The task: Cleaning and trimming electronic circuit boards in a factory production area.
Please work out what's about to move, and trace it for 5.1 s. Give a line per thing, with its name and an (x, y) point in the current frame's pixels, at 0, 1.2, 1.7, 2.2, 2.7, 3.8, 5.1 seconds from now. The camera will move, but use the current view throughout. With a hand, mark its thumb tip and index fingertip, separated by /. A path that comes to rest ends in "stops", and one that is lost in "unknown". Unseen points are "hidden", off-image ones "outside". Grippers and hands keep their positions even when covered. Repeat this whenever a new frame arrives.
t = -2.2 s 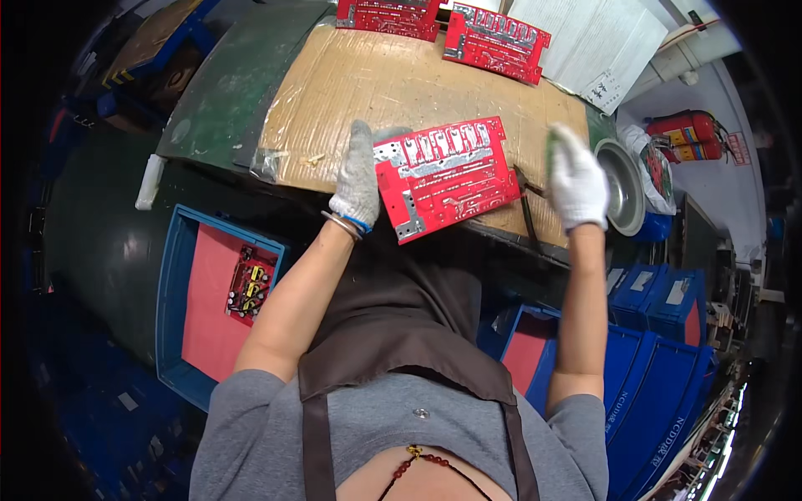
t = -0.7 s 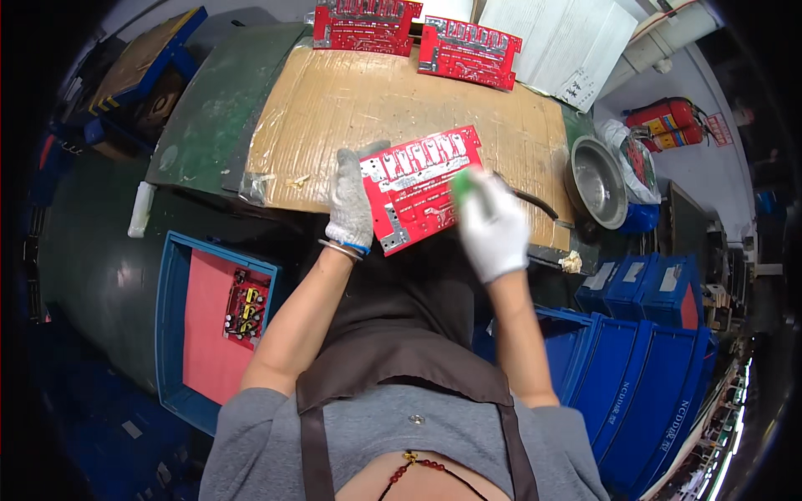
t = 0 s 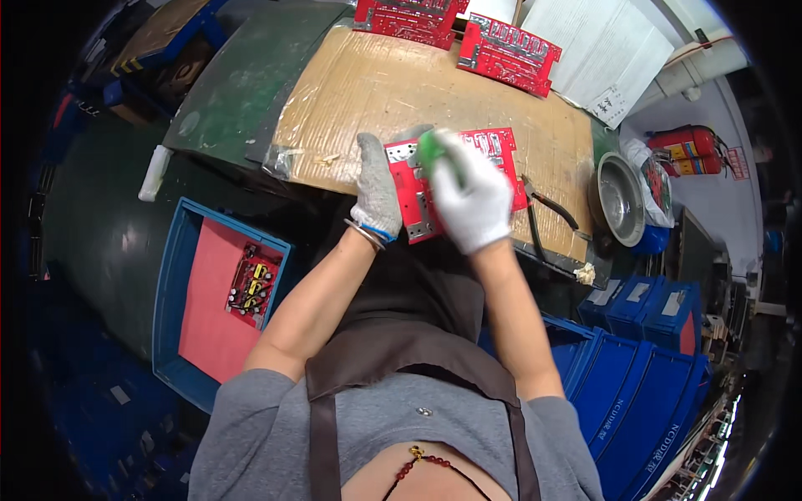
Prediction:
green scrub brush: (432, 152) (446, 167) (495, 149) (439, 184) (530, 149) (542, 187) (389, 155)
red circuit board: (454, 183) (467, 182) (462, 183) (472, 183) (476, 186) (361, 190) (273, 203)
left hand: (352, 135)/(420, 134) (392, 138)/(417, 129) (385, 141)/(412, 131) (384, 140)/(414, 134) (387, 140)/(411, 130) (248, 158)/(307, 131) (202, 195)/(258, 157)
right hand: (437, 163)/(436, 140) (450, 181)/(452, 158) (491, 153)/(493, 137) (433, 201)/(430, 177) (534, 132)/(540, 118) (550, 173)/(559, 149) (388, 139)/(384, 112)

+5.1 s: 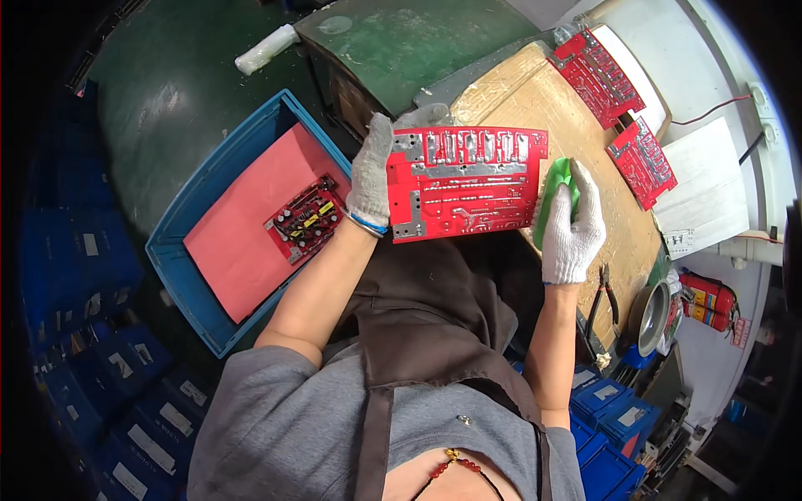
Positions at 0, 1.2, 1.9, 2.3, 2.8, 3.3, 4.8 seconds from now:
green scrub brush: (554, 200) (576, 212) (575, 233) (611, 256) (655, 317) (637, 314) (576, 207)
red circuit board: (466, 182) (234, 198) (282, 171) (310, 183) stops
red circuit board: (642, 162) (642, 162) (642, 162) (642, 162) (636, 159) (655, 199) (578, 222)
left hand: (368, 112)/(435, 115) (210, 162)/(216, 155) (256, 234)/(288, 205) (337, 152)/(345, 141) (612, 121)/(602, 117) (638, 146)/(635, 140) (545, 221)/(548, 186)
right hand: (562, 189)/(571, 165) (585, 204)/(593, 183) (582, 224)/(592, 202) (609, 257)/(633, 246) (663, 317)/(670, 315) (645, 310)/(649, 307) (573, 205)/(579, 185)

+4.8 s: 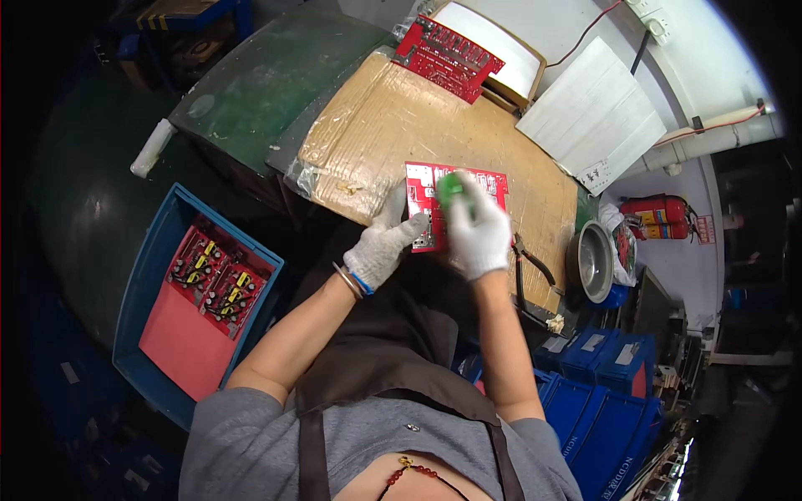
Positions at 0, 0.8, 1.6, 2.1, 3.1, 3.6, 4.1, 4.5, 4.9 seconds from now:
green scrub brush: (450, 193) (398, 173) (441, 189) (520, 194) (428, 261) (509, 232) (435, 228) (488, 226) (426, 236)
left hand: (419, 220)/(416, 184) (419, 238)/(409, 186) (419, 237)/(411, 180) (418, 235)/(412, 182) (406, 190)/(408, 189) (409, 192)/(411, 191) (408, 198)/(409, 203) (407, 198)/(411, 201) (408, 195)/(411, 197)
right hand: (445, 192)/(447, 170) (420, 179)/(420, 158) (463, 193)/(465, 173) (502, 183)/(507, 170) (435, 280)/(437, 258) (491, 238)/(495, 222) (447, 240)/(451, 217) (474, 235)/(479, 213) (417, 261)/(416, 239)

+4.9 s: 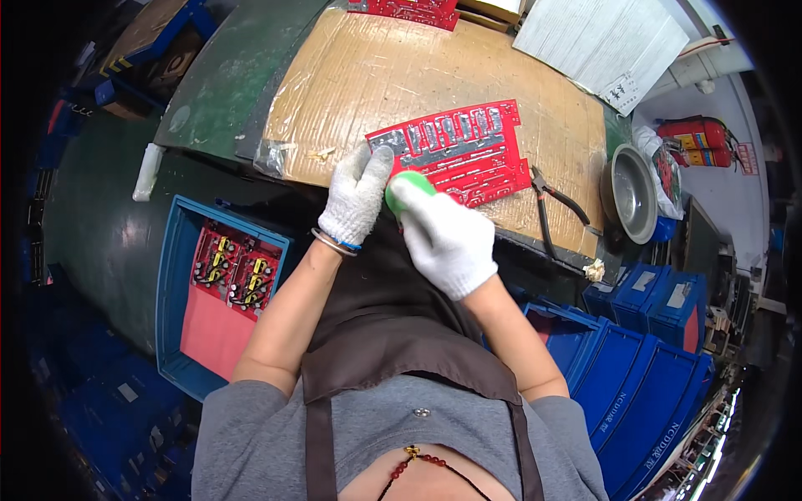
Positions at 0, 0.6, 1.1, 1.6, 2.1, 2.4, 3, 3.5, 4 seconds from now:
green scrub brush: (409, 189) (442, 167) (516, 157) (463, 164) (397, 178) (400, 168) (404, 166) (443, 108) (458, 88)
left hand: (382, 147)/(391, 147) (381, 148)/(390, 152) (374, 140)/(385, 133) (338, 119)/(405, 110) (342, 120)/(415, 114) (323, 124)/(421, 113) (328, 124)/(431, 111) (349, 122)/(423, 113) (353, 130)/(404, 104)
right hand: (405, 219)/(396, 195) (445, 179)/(443, 155) (518, 157)/(526, 135) (462, 177)/(470, 148) (407, 193)/(400, 167) (399, 184)/(388, 156) (391, 195)/(380, 168) (445, 112)/(446, 88) (466, 94)/(464, 75)

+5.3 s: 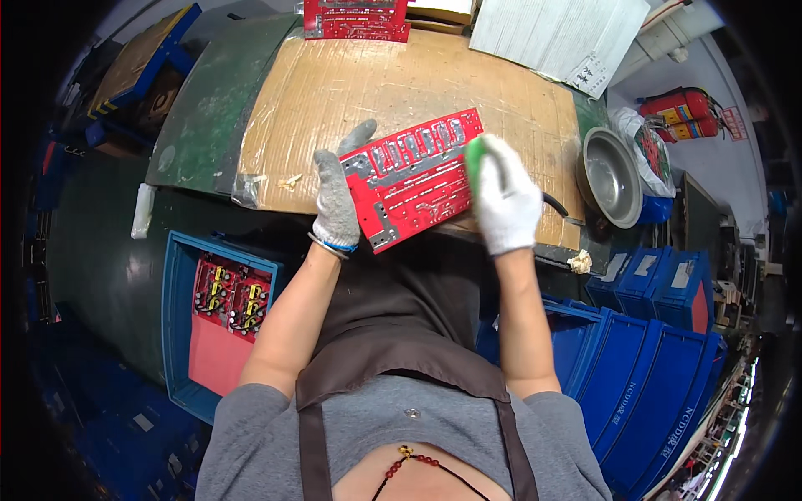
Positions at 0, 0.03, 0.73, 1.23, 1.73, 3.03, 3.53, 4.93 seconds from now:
green scrub brush: (476, 160) (454, 162) (451, 182) (507, 199) (441, 221) (389, 173) (430, 119) (604, 179)
red circuit board: (415, 179) (416, 179) (416, 177) (419, 174) (420, 177) (424, 175) (187, 369) hidden
left hand: (310, 153)/(368, 130) (310, 152)/(369, 130) (306, 150)/(360, 133) (314, 142)/(368, 129) (310, 146)/(367, 133) (335, 142)/(387, 131) (152, 353)/(170, 340) outside
right hand: (458, 168)/(457, 148) (457, 166)/(456, 146) (453, 197)/(456, 174) (518, 187)/(518, 170) (457, 220)/(459, 197) (394, 168)/(385, 139) (431, 99)/(426, 74) (611, 167)/(615, 161)

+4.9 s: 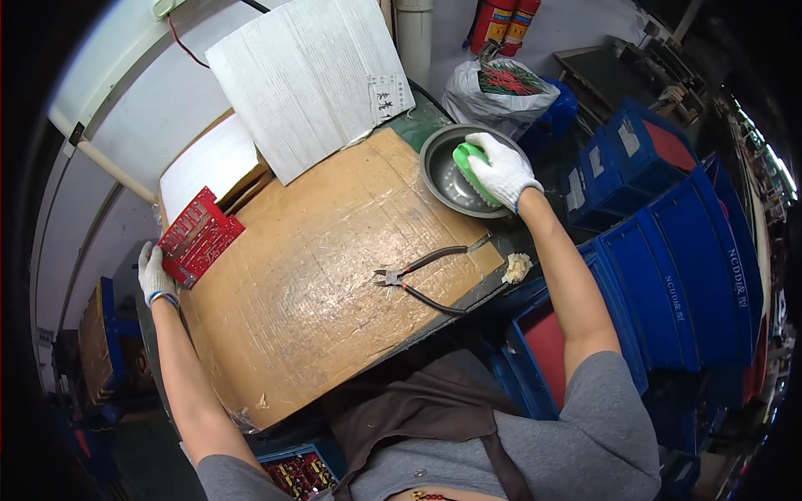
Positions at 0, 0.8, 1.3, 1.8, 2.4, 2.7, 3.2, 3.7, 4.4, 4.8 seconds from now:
green scrub brush: (471, 169) (492, 139) (347, 252) (268, 373) (252, 369) (248, 369) (245, 325) (300, 259) (296, 393) (299, 388)
red circuit board: (199, 237) (297, 322) (294, 327) (304, 308) (303, 312) (310, 308) (300, 333) (302, 332) (304, 334) (302, 340)
left hand: (152, 247)/(147, 242) (232, 340)/(233, 328) (260, 366)/(267, 351) (276, 368)/(265, 358) (279, 379)/(269, 349) (288, 376)/(276, 350) (281, 390)/(266, 358) (287, 390)/(269, 357) (224, 373)/(258, 324) (228, 381)/(258, 332)
right hand: (466, 155)/(467, 141) (481, 128)/(477, 114) (347, 255)/(336, 234) (267, 366)/(251, 351) (252, 364)/(237, 355) (252, 371)/(238, 361) (249, 332)/(239, 319) (280, 248)/(274, 235) (310, 406)/(284, 405) (314, 394)/(294, 387)

